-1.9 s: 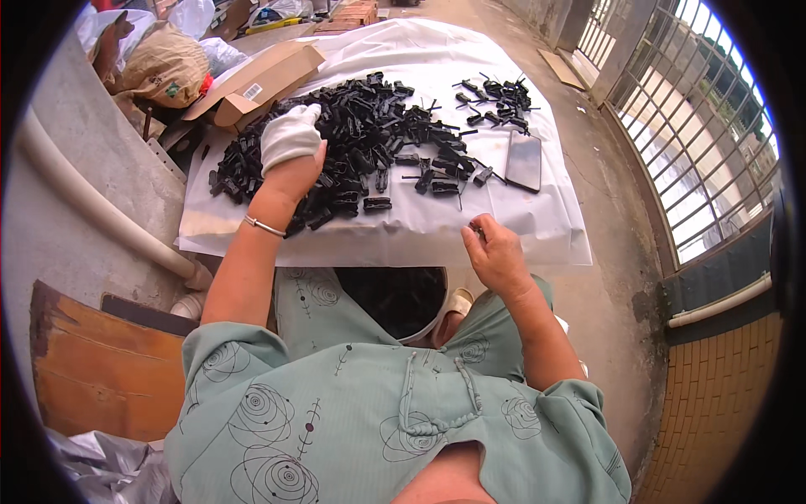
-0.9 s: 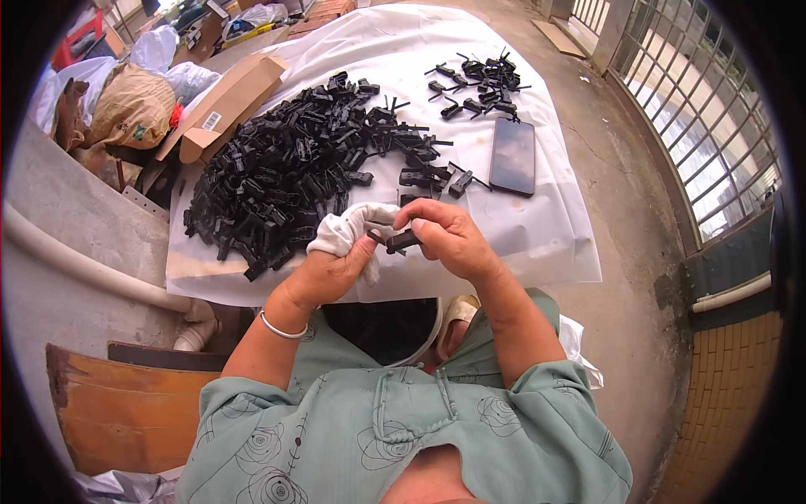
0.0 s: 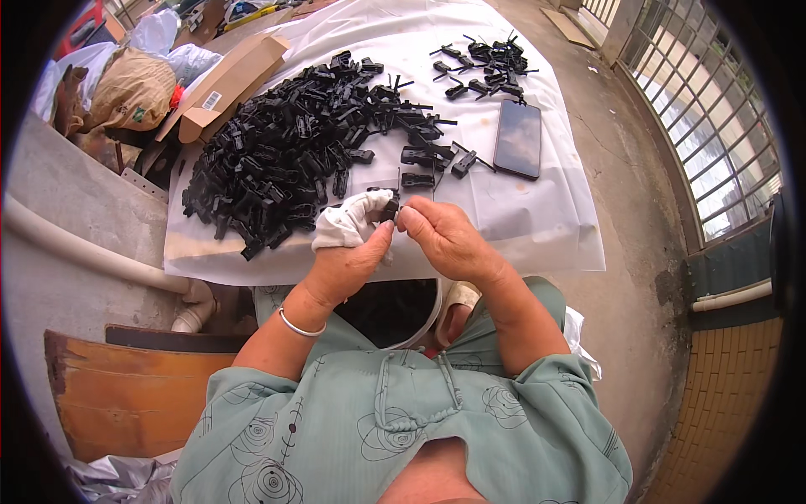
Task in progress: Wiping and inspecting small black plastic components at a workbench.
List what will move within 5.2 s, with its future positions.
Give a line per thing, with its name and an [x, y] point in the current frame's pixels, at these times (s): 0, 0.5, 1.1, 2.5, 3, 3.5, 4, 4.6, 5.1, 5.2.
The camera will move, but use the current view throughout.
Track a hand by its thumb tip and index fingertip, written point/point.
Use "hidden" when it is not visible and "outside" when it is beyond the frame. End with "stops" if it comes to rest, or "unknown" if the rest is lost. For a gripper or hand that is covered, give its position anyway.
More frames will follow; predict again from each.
small black plastic clip: [388, 209] [389, 219] [365, 201] [311, 261] [236, 263] hidden hidden hidden hidden hidden
small black plastic clip: [375, 195] [375, 195] [375, 195] [375, 195] [375, 195] [375, 195] [375, 195] [399, 187] [407, 250] [389, 220]
left hand: [391, 227]/[394, 206] [393, 230]/[393, 206] [375, 214]/[376, 187] [323, 261]/[305, 244] [251, 261]/[226, 246] [306, 177]/[247, 147] [318, 195]/[314, 162] [356, 199]/[349, 163] [399, 260]/[407, 235] [396, 240]/[395, 220]
right hand: [397, 214]/[406, 226] [396, 220]/[400, 237] [401, 226]/[404, 219] [379, 247]/[397, 255] [385, 230]/[403, 238] [398, 208]/[412, 214] [435, 175]/[444, 170] [433, 188]/[442, 193] [408, 235]/[418, 251] [411, 220]/[418, 222]

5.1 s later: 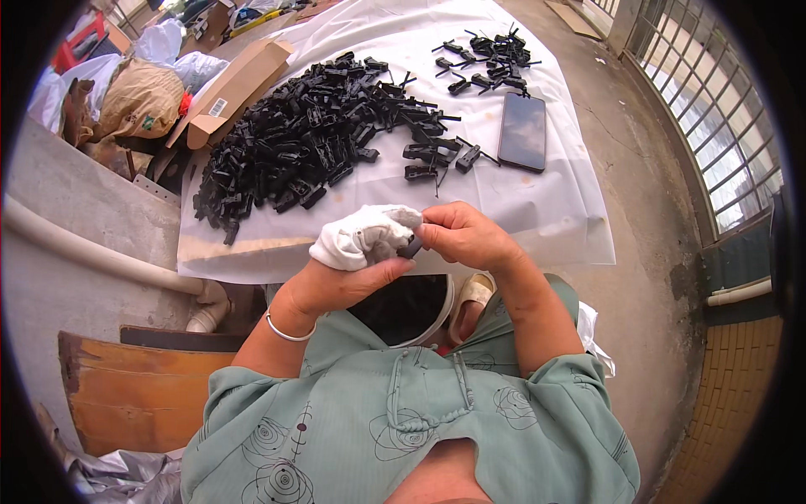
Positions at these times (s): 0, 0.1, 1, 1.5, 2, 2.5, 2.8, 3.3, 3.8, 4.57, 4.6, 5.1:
small black plastic clip: [409, 246] [389, 216] [408, 204] [413, 200] [407, 206] [373, 188] [396, 211] [394, 210] hidden hidden hidden hidden
small black plastic clip: [419, 171] [419, 171] [419, 171] [419, 171] [419, 171] [419, 171] [419, 171] [419, 171] [419, 171] [422, 258] [426, 257] [404, 194]
left hand: [405, 257]/[412, 231] [401, 237]/[400, 217] [408, 221]/[408, 199] [410, 216]/[413, 198] [408, 223]/[410, 201] [378, 197]/[379, 175] [396, 221]/[408, 194] [396, 219]/[405, 199] [355, 193]/[351, 156] [424, 264]/[434, 239] [422, 267]/[433, 241] [400, 196]/[403, 180]
right hand: [414, 232]/[424, 247] [417, 216]/[424, 219] [419, 214]/[424, 223] [417, 205]/[419, 226] [412, 205]/[417, 225] [409, 222]/[410, 218] [404, 221]/[411, 223] [405, 216]/[412, 230] [413, 201]/[429, 206] [432, 202]/[443, 217] [429, 204]/[440, 221] [399, 238]/[407, 218]

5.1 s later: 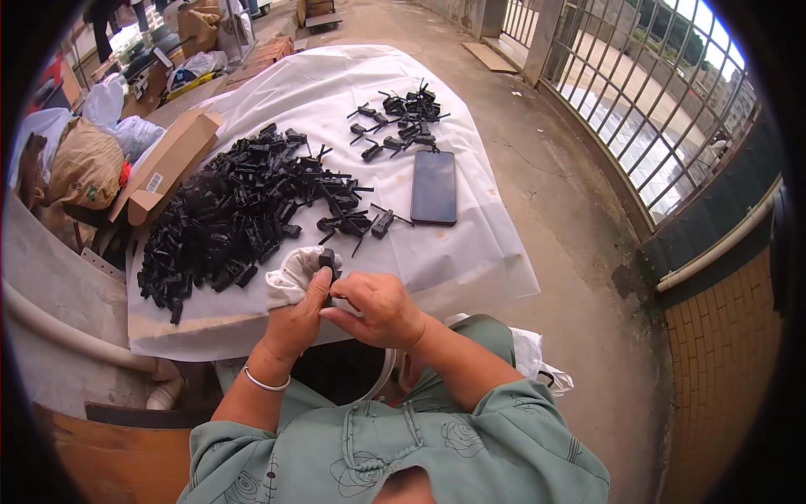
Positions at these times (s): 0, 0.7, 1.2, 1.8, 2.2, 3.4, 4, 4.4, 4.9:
small black plastic clip: [329, 265] [334, 276] [331, 281] [328, 284] [310, 264] hidden hidden hidden hidden
small black plastic clip: [382, 223] [382, 223] [382, 223] [382, 223] [382, 223] [384, 225] [341, 273] [347, 284] [337, 280]
left hand: [325, 267]/[326, 252] [337, 285]/[334, 266] [333, 287]/[333, 269] [331, 291]/[329, 270] [317, 274]/[312, 252] [279, 254]/[277, 210] [344, 274]/[337, 252] [349, 283]/[351, 265] [340, 284]/[339, 261]
right hand: [328, 307]/[331, 288] [339, 275]/[345, 287] [337, 277]/[343, 290] [333, 280]/[339, 300] [343, 282]/[344, 280] [381, 236]/[382, 228] [351, 267]/[357, 269] [348, 267]/[359, 271] [344, 272]/[350, 285]

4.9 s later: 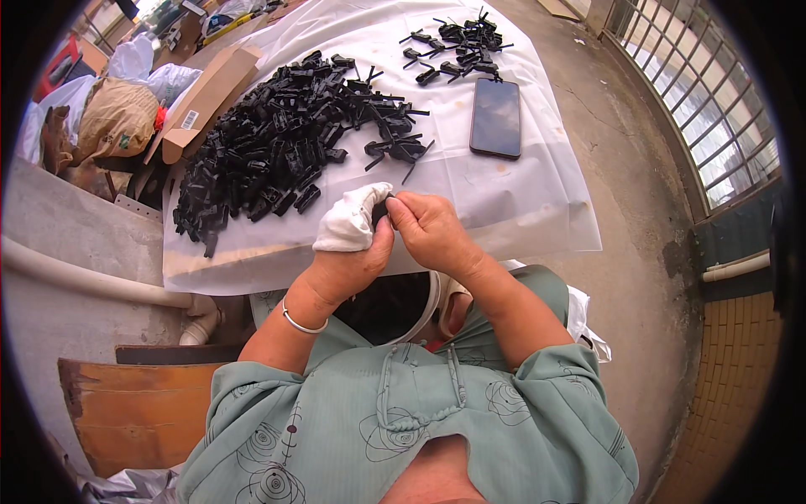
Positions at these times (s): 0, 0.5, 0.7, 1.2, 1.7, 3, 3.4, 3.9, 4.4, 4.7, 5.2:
small black plastic clip: [380, 210] [351, 191] [373, 209] [373, 205] hidden hidden hidden hidden hidden hidden hidden
small black plastic clip: [375, 150] [375, 150] [375, 150] [375, 150] [378, 152] [380, 193] [355, 185] [377, 201] hidden hidden hidden
small black plastic clip: hidden hidden hidden hidden hidden [402, 154] [402, 154] [402, 154] [406, 155] [389, 187] [393, 206]
left hand: [385, 216]/[384, 191] [361, 199]/[363, 177] [377, 217]/[384, 192] [378, 219]/[385, 196] [337, 186]/[335, 149] [383, 202]/[382, 175] [362, 193]/[367, 167] [381, 213]/[389, 191] [321, 180]/[312, 140] [378, 198]/[378, 186] [390, 204]/[394, 186]
right hand: [389, 203]/[396, 218] [395, 217]/[397, 214] [390, 217]/[396, 213] [380, 210]/[390, 223] [407, 166]/[417, 163] [388, 196]/[389, 209] [395, 203]/[399, 201] [383, 202]/[395, 214] [409, 168]/[427, 164] [404, 194]/[418, 201] [390, 192]/[405, 195]

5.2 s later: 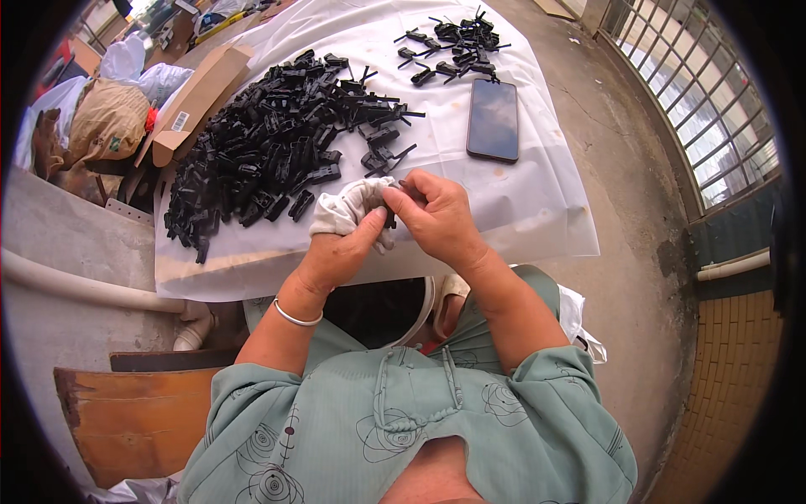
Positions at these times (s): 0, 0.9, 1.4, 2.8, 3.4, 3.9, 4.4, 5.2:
small black plastic clip: [389, 212] [346, 187] [362, 203] hidden hidden hidden hidden hidden
small black plastic clip: [375, 164] [375, 164] [375, 164] [357, 190] [370, 194] [367, 195] [362, 201] [336, 188]
left hand: [386, 210]/[389, 190] [353, 194]/[350, 172] [369, 215]/[381, 195] [347, 190]/[349, 182] [366, 205]/[371, 190] [369, 211]/[371, 193] [369, 213]/[368, 190] [343, 195]/[344, 171]
right hand: [386, 197]/[401, 200] [385, 213]/[386, 207] [382, 203]/[390, 204] [376, 213]/[375, 206] [371, 199]/[386, 204] [373, 201]/[382, 212] [371, 201]/[382, 216] [373, 219]/[374, 211]

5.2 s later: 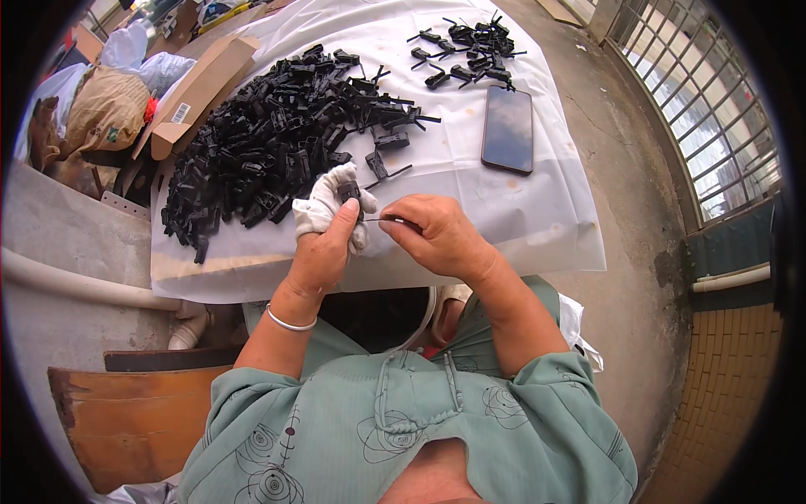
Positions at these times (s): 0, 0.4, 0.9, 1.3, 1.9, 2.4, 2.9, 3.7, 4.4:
small black plastic clip: [349, 193] [368, 216] [370, 220] [360, 216] [366, 220] hidden hidden hidden hidden
small black plastic clip: [377, 165] [377, 165] [377, 165] [377, 165] [377, 165] [377, 165] [386, 170] [390, 210] [378, 207]
left hand: [355, 200]/[356, 174] [371, 225]/[385, 203] [375, 232]/[389, 207] [368, 228]/[376, 203] [368, 234]/[375, 209] [329, 183]/[319, 144] [329, 188]/[336, 176] [383, 201]/[387, 189] [379, 218]/[376, 188]
right hand: [385, 226]/[386, 218] [378, 227]/[387, 222] [377, 220]/[389, 223] [382, 217]/[388, 228] [373, 223]/[385, 235] [400, 193]/[405, 209] [401, 187]/[401, 173] [383, 198]/[400, 197] [382, 207]/[397, 221]

